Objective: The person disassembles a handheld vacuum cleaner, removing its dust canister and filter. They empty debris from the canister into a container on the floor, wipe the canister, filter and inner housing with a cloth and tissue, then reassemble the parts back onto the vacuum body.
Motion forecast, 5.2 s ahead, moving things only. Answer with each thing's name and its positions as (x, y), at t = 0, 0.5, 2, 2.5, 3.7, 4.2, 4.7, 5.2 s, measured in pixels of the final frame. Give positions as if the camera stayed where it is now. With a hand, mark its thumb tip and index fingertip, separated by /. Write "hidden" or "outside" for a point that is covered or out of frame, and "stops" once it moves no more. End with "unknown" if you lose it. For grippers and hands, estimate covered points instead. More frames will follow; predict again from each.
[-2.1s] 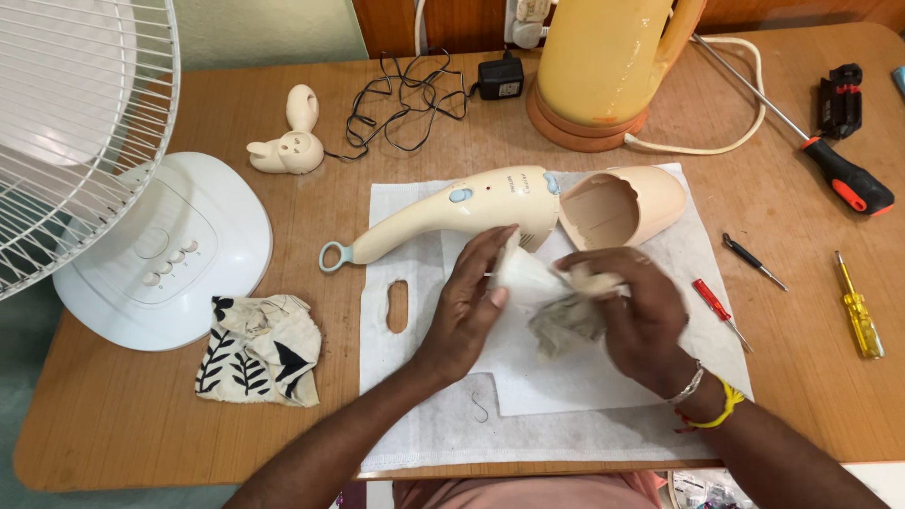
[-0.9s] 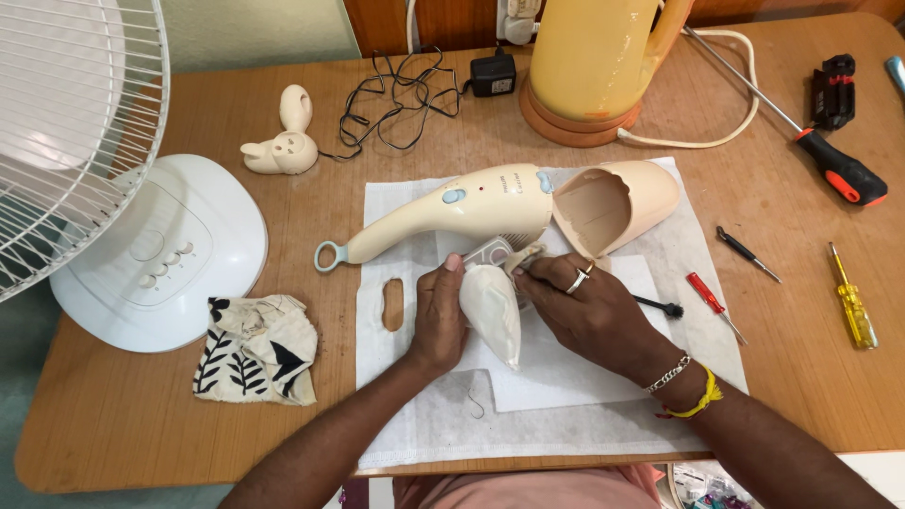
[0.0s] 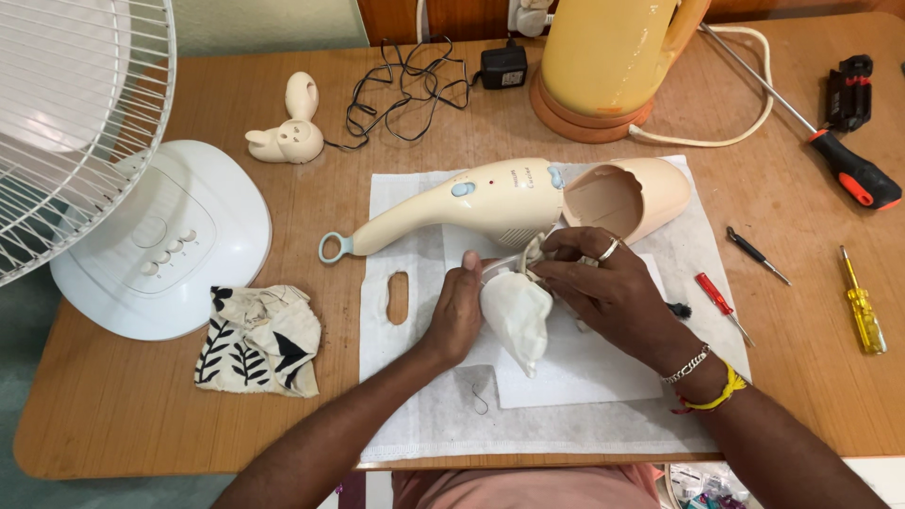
white cone filter with clear frame: (515, 311) (522, 330) (541, 266) (522, 295) (539, 302) (534, 313) (527, 309) (531, 317)
dirty grey rag: (540, 252) (527, 279) (581, 275) (565, 286) (543, 260) (540, 271) stops
left hand: (470, 254)/(508, 281) (488, 259)/(512, 300) (518, 281)/(527, 251) (484, 259)/(509, 255) (501, 261)/(519, 272) (499, 263)/(508, 277) (493, 258)/(502, 279) (500, 260)/(514, 277)
right hand: (545, 288)/(534, 269) (542, 295)/(528, 280) (582, 252)/(584, 235) (556, 271)/(553, 256) (558, 275)/(543, 259) (559, 290)/(538, 268) (550, 285)/(532, 267) (555, 281)/(539, 263)

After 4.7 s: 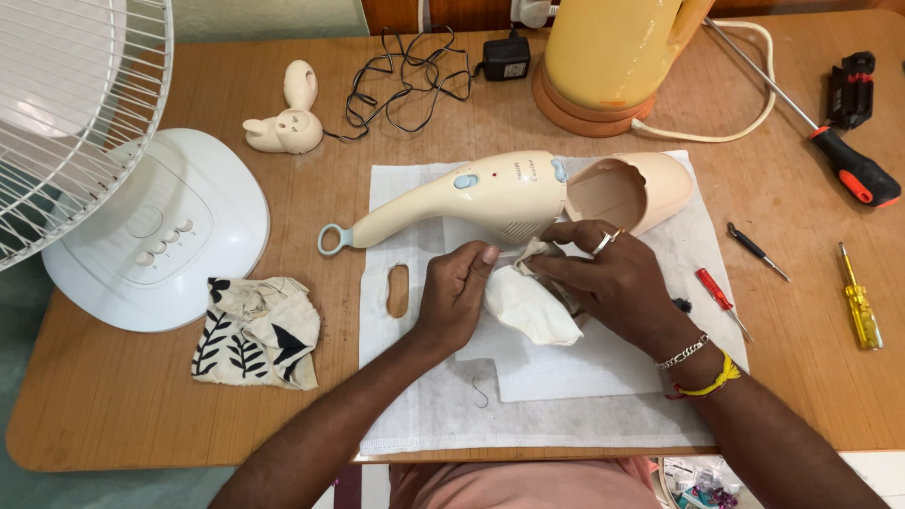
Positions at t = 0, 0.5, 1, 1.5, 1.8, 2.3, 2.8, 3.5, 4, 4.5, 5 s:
white cone filter with clear frame: (529, 303) (532, 311) (531, 320) (528, 314) (531, 320) (514, 300) (511, 274) (539, 271) (512, 239) (515, 241) (520, 252)
dirty grey rag: (540, 260) (538, 266) (551, 285) (560, 278) (527, 258) (558, 281) (570, 266) (575, 254) (554, 281) (555, 266) (573, 266)
left hand: (495, 252)/(504, 273) (503, 254)/(516, 271) (504, 259)/(519, 278) (504, 252)/(509, 284) (502, 254)/(521, 278) (487, 243)/(501, 255) (484, 236)/(510, 233) (504, 249)/(514, 243) (480, 235)/(500, 223) (481, 242)/(497, 225) (488, 245)/(504, 227)
right hand: (552, 279)/(535, 261) (557, 275)/(542, 257) (555, 281)/(533, 271) (563, 264)/(553, 245) (539, 284)/(519, 265) (548, 274)/(548, 248) (578, 249)/(573, 229) (578, 253)/(575, 230) (563, 258)/(556, 232) (533, 298)/(533, 289) (585, 243)/(584, 220)

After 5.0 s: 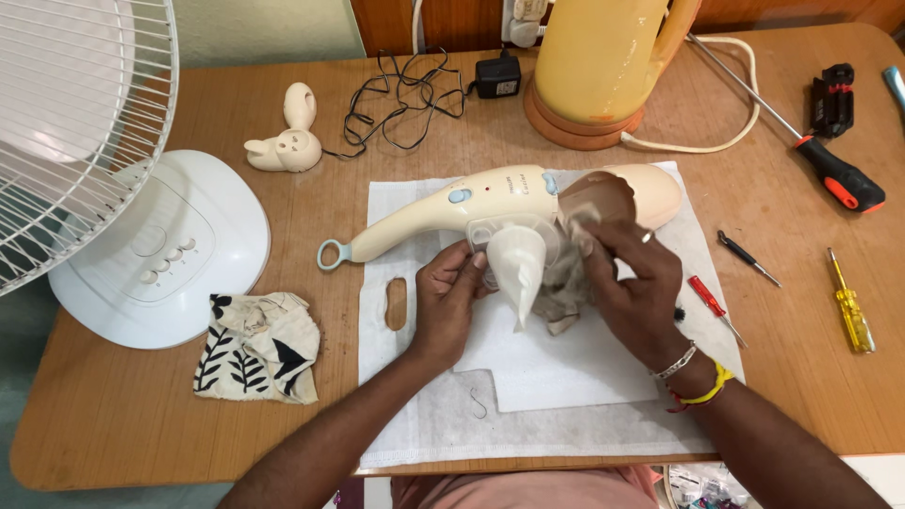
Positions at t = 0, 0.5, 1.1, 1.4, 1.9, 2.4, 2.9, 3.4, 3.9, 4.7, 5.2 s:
white cone filter with clear frame: (515, 263) (537, 290) (508, 286) (510, 295) (525, 326) (527, 319) (525, 308) (504, 282) (513, 299) (758, 166) (771, 182)
dirty grey rag: (566, 276) (579, 254) (545, 299) (519, 308) (530, 305) (540, 275) (547, 271) (526, 318) (586, 330) (753, 256) (761, 249)
left hand: (483, 257)/(499, 239) (501, 263)/(502, 254) (528, 339)/(527, 239) (529, 362)/(530, 240) (528, 379)/(541, 251) (529, 373)/(527, 230) (534, 364)/(506, 220) (536, 336)/(487, 211) (536, 347)/(481, 230) outside/(627, 488) outside/(638, 459)
right hand: (577, 253)/(575, 231) (575, 267)/(586, 256) (572, 321)/(548, 306) (538, 336)/(514, 314) (553, 324)/(524, 310) (570, 290)/(546, 269) (568, 297)/(548, 280) (542, 335)/(516, 331) (560, 291)/(565, 291) (762, 167)/(781, 185) (788, 169)/(800, 200)

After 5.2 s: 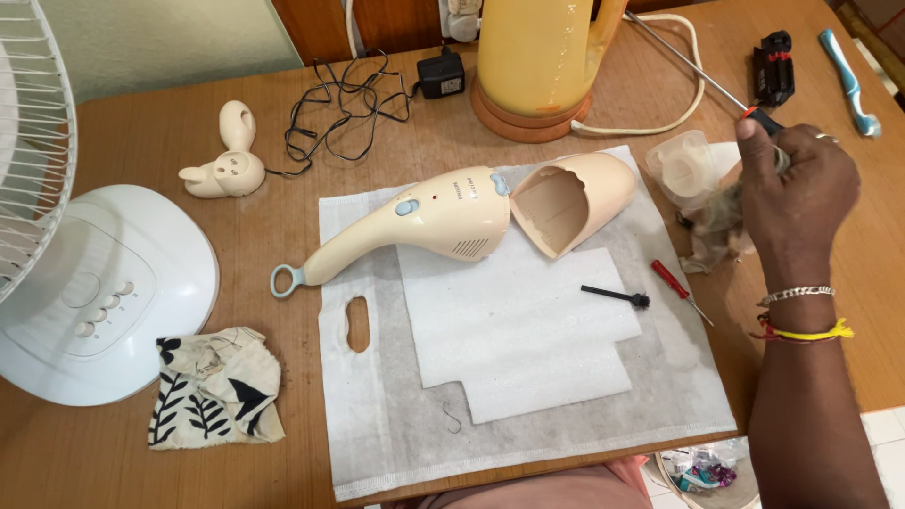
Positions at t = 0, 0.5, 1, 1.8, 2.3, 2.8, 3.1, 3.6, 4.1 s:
dirty grey rag: (718, 226) (606, 224) (603, 239) (595, 271) (528, 294) (547, 256) (552, 194) stops
cream dust canister: (571, 202) (565, 203) (590, 196) (451, 287) (408, 270) (400, 279) (417, 261) (332, 286) (230, 285)
cream handheld vacuum body: (414, 219) (413, 223) (409, 208) (416, 193) stops
white cloth with black leaf print: (216, 387) (216, 387) (216, 387) (216, 387) (216, 387) (216, 387) (216, 387) (216, 387) (413, 322)
left hand: outside/(603, 474) (461, 267)/(438, 160) (453, 252)/(430, 155) (393, 290)/(440, 245) (355, 290)/(393, 241) (347, 303)/(381, 252) (379, 285)/(402, 235) (315, 329)/(378, 244) (177, 333)/(252, 269)
right hand: (736, 144)/(751, 173) (568, 221)/(610, 157) (646, 190)/(642, 150) (596, 245)/(577, 193) (554, 296)/(575, 274) (590, 253)/(579, 236) (611, 195)/(622, 176) (414, 285)/(393, 255) (390, 319)/(345, 264)

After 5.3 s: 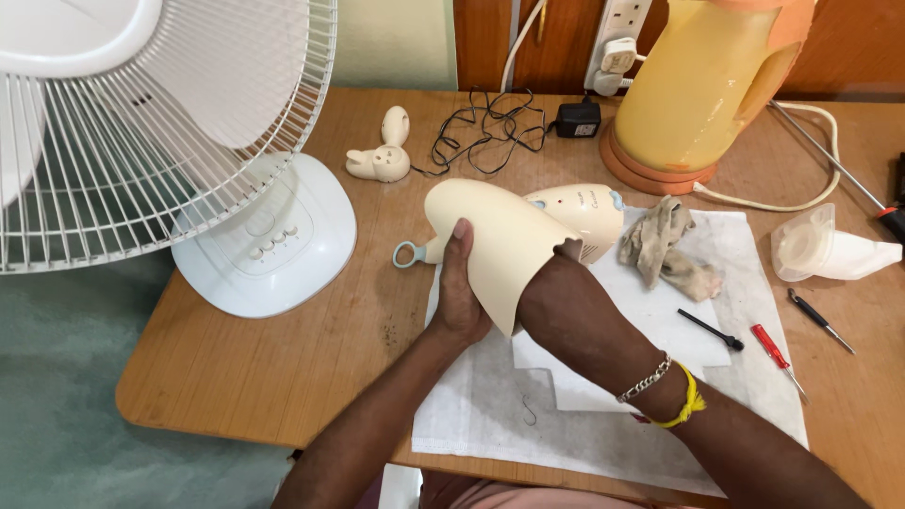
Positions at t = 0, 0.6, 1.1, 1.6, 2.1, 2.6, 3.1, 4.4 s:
cream dust canister: (498, 243) (502, 245) (490, 242) (506, 249) (503, 252) (495, 241) (538, 236) (486, 223)
white cloth with black leaf print: hidden (522, 333) (538, 322) (509, 320) (537, 316) (567, 312) (522, 326) (585, 359)
left hand: (454, 224)/(507, 214) (459, 228)/(512, 218) (436, 219)/(497, 209) (444, 220)/(515, 210) (445, 227)/(506, 219) (444, 222)/(508, 209) (483, 249)/(514, 223) (432, 217)/(476, 201)
right hand: (526, 305)/(514, 296) (536, 332)/(524, 314) (567, 355)/(540, 335) (529, 324)/(511, 306) (508, 314)/(496, 307) (586, 315)/(571, 276) (548, 315)/(534, 290) (610, 349)/(577, 306)

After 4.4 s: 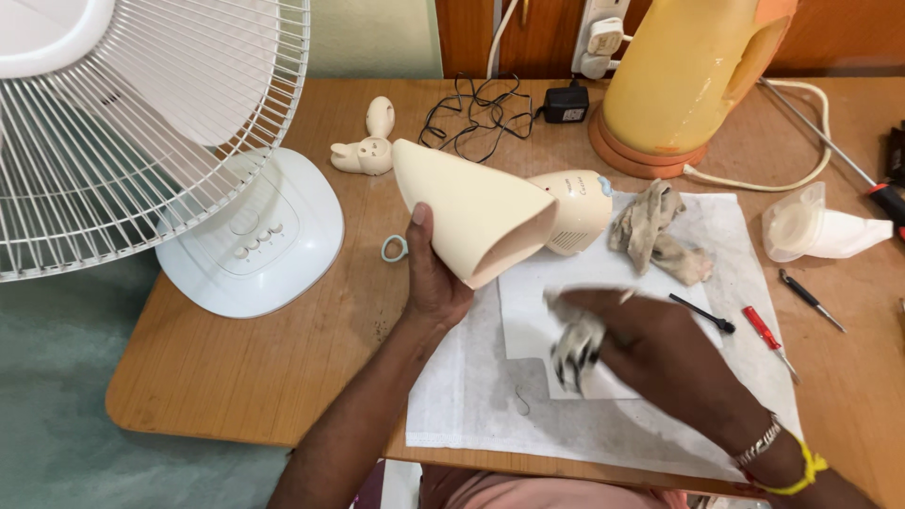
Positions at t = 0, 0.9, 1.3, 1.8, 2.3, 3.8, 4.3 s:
cream dust canister: (474, 212) (494, 227) (509, 227) (492, 219) (514, 224) (464, 218) (501, 214)
white cloth with black leaf print: (577, 346) (623, 275) (571, 301) (522, 325) (587, 259) (562, 343) (509, 265)
left hand: (418, 208)/(463, 190) (418, 202)/(478, 181) (440, 218)/(497, 201) (420, 214)/(467, 189) (458, 220)/(504, 203) (411, 195)/(464, 176) (443, 197)/(493, 187)
right hand: (601, 336)/(567, 294) (604, 288)/(628, 263) (504, 289)/(487, 261) (549, 334)/(512, 310) (580, 265)/(578, 214) (581, 341)/(536, 302) (557, 282)/(525, 246)

